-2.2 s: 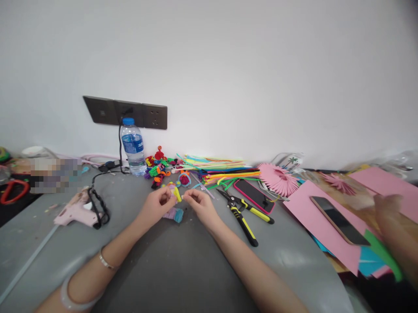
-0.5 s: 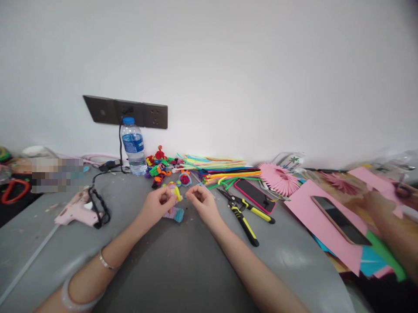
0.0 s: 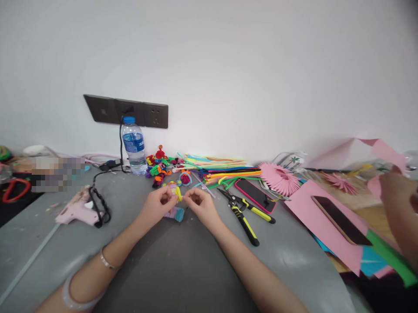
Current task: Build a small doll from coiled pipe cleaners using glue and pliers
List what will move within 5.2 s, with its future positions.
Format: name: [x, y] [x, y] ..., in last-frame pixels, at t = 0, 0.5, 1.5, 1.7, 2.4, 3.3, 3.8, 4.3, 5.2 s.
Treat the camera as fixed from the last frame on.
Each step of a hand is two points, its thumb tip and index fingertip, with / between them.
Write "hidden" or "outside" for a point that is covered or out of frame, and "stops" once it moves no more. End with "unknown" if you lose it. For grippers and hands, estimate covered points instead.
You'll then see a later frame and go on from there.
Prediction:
pink hot glue gun: [78, 211] [78, 211] [78, 211] [78, 211] [78, 211] [78, 211] [78, 211] [60, 217] [154, 165]
yellow and purple pipe cleaner limb: [177, 194] [177, 194] [182, 198] stops
yellow and purple pipe cleaner limb: hidden hidden hidden hidden hidden [162, 195] [158, 179] [159, 179] hidden
left hand: [179, 197]/[169, 202] [181, 197]/[171, 202] [180, 195]/[181, 198] [182, 196]/[180, 202] [171, 189]/[173, 189] [164, 196]/[159, 191] [162, 182]/[158, 179] [160, 182]/[159, 179] [155, 174]/[154, 171]
right hand: [183, 198]/[185, 200] [183, 197]/[185, 200] [196, 202]/[194, 202] [196, 202]/[194, 202] [199, 197]/[197, 198] [197, 198]/[194, 197] [199, 191]/[195, 194] [28, 237]/[30, 237] [142, 179]/[148, 185]

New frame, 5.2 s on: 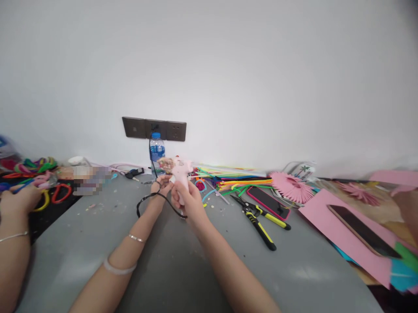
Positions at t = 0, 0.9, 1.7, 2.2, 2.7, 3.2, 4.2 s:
pink hot glue gun: [179, 170] [197, 189] [199, 186] [118, 202] [125, 208] stops
yellow and purple pipe cleaner limb: hidden [175, 181] [174, 180] [186, 191] [185, 188] [186, 185] [196, 196]
left hand: [176, 180]/[174, 178] [181, 183]/[175, 181] [177, 181]/[174, 180] [187, 191]/[185, 192] [184, 190]/[181, 188] [186, 186]/[180, 185] [197, 195]/[193, 194]
right hand: [175, 180]/[176, 187] [200, 196]/[191, 200] [199, 192]/[194, 205] [125, 215]/[127, 189] [159, 205]/[157, 205] [214, 203]/[212, 204] [210, 191]/[211, 195]

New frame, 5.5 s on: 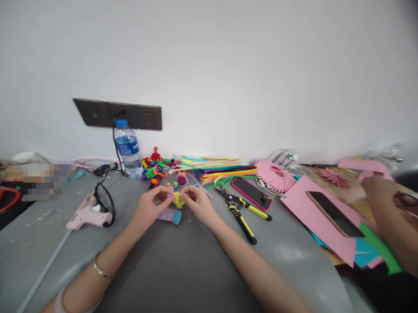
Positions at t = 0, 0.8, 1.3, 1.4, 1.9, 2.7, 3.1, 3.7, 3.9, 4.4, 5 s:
right hand: [179, 195]/[181, 198] [180, 194]/[182, 196] [181, 195]/[183, 197] [181, 195]/[183, 197] [181, 195]/[183, 198] [185, 189]/[187, 191] [180, 193]/[181, 192] [178, 194]/[181, 196] stops

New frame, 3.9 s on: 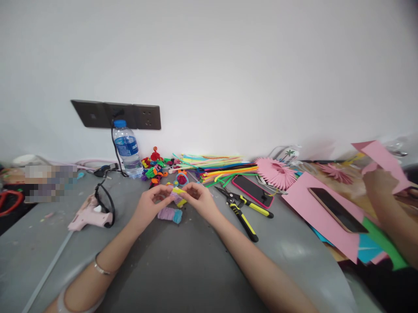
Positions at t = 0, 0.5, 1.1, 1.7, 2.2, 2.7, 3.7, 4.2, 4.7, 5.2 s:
purple and blue coiled doll body: [170, 215] [170, 215] [170, 215] [170, 215] [169, 217] [167, 193] [170, 195] [173, 199] [174, 198] [172, 195]
yellow and purple pipe cleaner limb: [177, 193] [178, 194] [178, 194] [180, 193] [190, 185] [191, 182] [187, 186] [184, 191] [182, 190] [180, 191]
left hand: [176, 198]/[174, 193] [175, 199]/[174, 193] [175, 197]/[174, 191] [175, 197]/[172, 192] [171, 226]/[172, 213] [167, 189]/[173, 194] [177, 198]/[174, 190] [180, 205]/[176, 192] [179, 202]/[177, 191] [176, 198]/[176, 189]
right hand: [179, 194]/[182, 194] [180, 193]/[183, 194] [179, 193]/[183, 196] [179, 194]/[182, 195] [187, 187]/[194, 187] [190, 183]/[192, 184] [186, 188]/[186, 186] [180, 192]/[183, 191] [181, 193]/[185, 191] [179, 196]/[182, 192]

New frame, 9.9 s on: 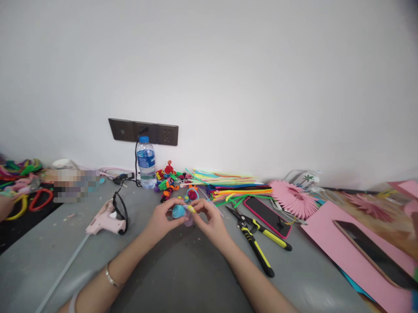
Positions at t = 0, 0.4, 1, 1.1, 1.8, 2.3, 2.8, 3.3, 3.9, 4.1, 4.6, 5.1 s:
yellow and purple pipe cleaner limb: [190, 209] [194, 208] [195, 209] [196, 209] [192, 212] [187, 213] [186, 217] [185, 216] [186, 215] [186, 212] [189, 203] [188, 206]
left hand: [187, 218]/[186, 206] [189, 220]/[188, 210] [191, 223]/[189, 214] [191, 224]/[189, 213] [189, 221]/[188, 210] [188, 221]/[182, 211] [189, 227]/[181, 215] [188, 223]/[180, 214] [189, 222]/[179, 211] [187, 218]/[180, 209] [184, 214]/[181, 204] [184, 213]/[179, 205]
right hand: [192, 211]/[194, 214] [193, 209]/[195, 209] [192, 209]/[195, 211] [193, 208]/[196, 210] [191, 213]/[193, 214] [189, 215]/[189, 215] [189, 219]/[188, 218] [188, 220]/[186, 215] [182, 227]/[182, 213] [186, 222]/[184, 211] [193, 209]/[191, 205] [190, 212]/[191, 214]

